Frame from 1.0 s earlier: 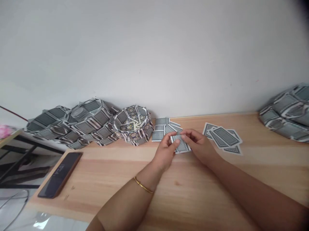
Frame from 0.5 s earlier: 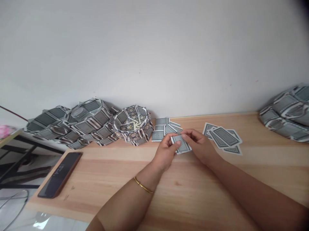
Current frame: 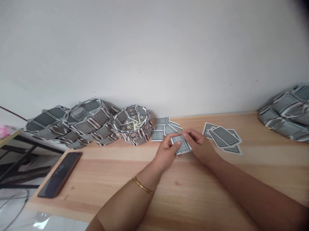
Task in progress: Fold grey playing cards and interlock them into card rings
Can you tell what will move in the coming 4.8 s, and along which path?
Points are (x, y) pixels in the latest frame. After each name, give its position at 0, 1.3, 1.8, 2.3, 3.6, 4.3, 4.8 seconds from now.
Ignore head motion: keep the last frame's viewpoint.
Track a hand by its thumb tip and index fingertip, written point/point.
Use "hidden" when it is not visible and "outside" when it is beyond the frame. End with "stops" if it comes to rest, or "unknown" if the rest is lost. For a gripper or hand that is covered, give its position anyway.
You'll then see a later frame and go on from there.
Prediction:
folded grey playing card piece: (181, 144) (176, 145) (180, 139) (180, 139) (178, 140) stops
left hand: (183, 141)/(179, 137) (176, 138)/(173, 135) (185, 146)/(175, 128) (188, 151)/(178, 131) (174, 136)/(178, 137) stops
right hand: (184, 134)/(181, 136) (180, 141)/(176, 136) (184, 133)/(180, 133) (184, 134)/(180, 134) (182, 139)/(179, 140) (181, 141)/(178, 139) (180, 141)/(177, 139)

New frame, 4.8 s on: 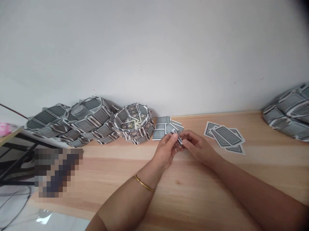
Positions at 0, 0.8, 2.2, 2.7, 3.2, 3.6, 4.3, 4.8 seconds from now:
left hand: (176, 134)/(181, 137) (179, 136)/(184, 134) (183, 140)/(182, 131) (184, 141)/(173, 126) (183, 139)/(176, 128) (176, 134)/(176, 126) (178, 135)/(182, 129) (177, 134)/(182, 130)
right hand: (182, 140)/(179, 138) (185, 146)/(179, 131) (184, 153)/(180, 132) (190, 134)/(186, 129) (187, 140)/(180, 132) (182, 147)/(180, 130) (181, 148)/(179, 135) (182, 149)/(180, 136)

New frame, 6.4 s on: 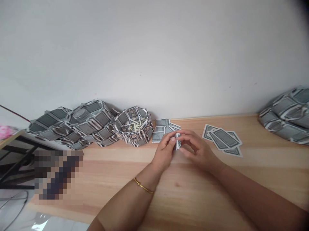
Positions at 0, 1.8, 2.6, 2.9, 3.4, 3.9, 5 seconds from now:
left hand: (175, 138)/(178, 132) (182, 144)/(177, 137) (177, 140)/(175, 136) (176, 139)/(174, 136) (180, 142)/(178, 139) (178, 141)/(180, 139) (175, 139)/(174, 146)
right hand: (182, 147)/(177, 141) (181, 139)/(185, 144) (182, 142)/(181, 139) (183, 140)/(187, 137) (184, 140)/(186, 139) (184, 141)/(185, 142) (183, 138)/(184, 146)

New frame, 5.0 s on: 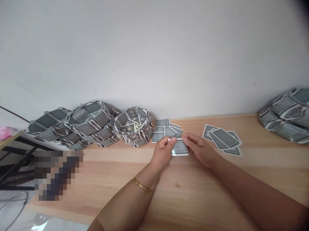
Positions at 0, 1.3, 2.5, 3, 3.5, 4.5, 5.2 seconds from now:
folded grey playing card piece: (179, 147) (181, 159) (182, 141) (184, 148) (183, 152) (180, 148) (177, 148)
left hand: (175, 139)/(174, 146) (180, 143)/(181, 150) (183, 146)/(182, 148) (185, 146)/(182, 154) (183, 144)/(180, 151) (176, 139)/(176, 142) (176, 138)/(176, 142)
right hand: (183, 139)/(184, 146) (184, 153)/(190, 159) (186, 134)/(186, 141) (183, 138)/(184, 143) (181, 140)/(189, 149) (184, 138)/(189, 148) (179, 144)/(185, 151)

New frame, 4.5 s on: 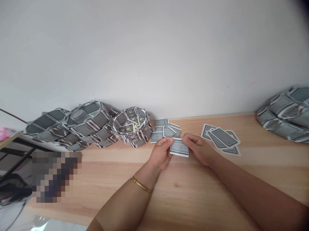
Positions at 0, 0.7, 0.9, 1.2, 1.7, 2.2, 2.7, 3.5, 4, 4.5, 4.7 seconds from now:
left hand: (175, 139)/(175, 142) (174, 138)/(175, 141) (177, 140)/(178, 138) (182, 145)/(182, 141) (181, 143)/(182, 149) (181, 143)/(181, 150) (181, 144)/(181, 149) (181, 144)/(182, 148) (182, 144)/(184, 147) stops
right hand: (183, 138)/(188, 148) (178, 144)/(184, 151) (181, 140)/(186, 147) (181, 139)/(184, 145) (180, 140)/(184, 147) (181, 139)/(185, 146) stops

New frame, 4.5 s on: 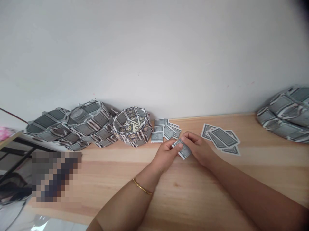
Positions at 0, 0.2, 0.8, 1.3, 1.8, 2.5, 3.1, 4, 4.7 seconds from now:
folded grey playing card piece: (182, 149) (183, 149) (182, 148) (182, 150) (182, 150) (182, 150) (179, 148) stops
left hand: (183, 144)/(185, 147) (182, 144)/(185, 147) (182, 145)/(185, 145) (187, 148)/(187, 146) (187, 149)/(188, 146) (187, 149)/(188, 145) (180, 142)/(179, 144) (179, 141)/(177, 145) (177, 140)/(176, 144)

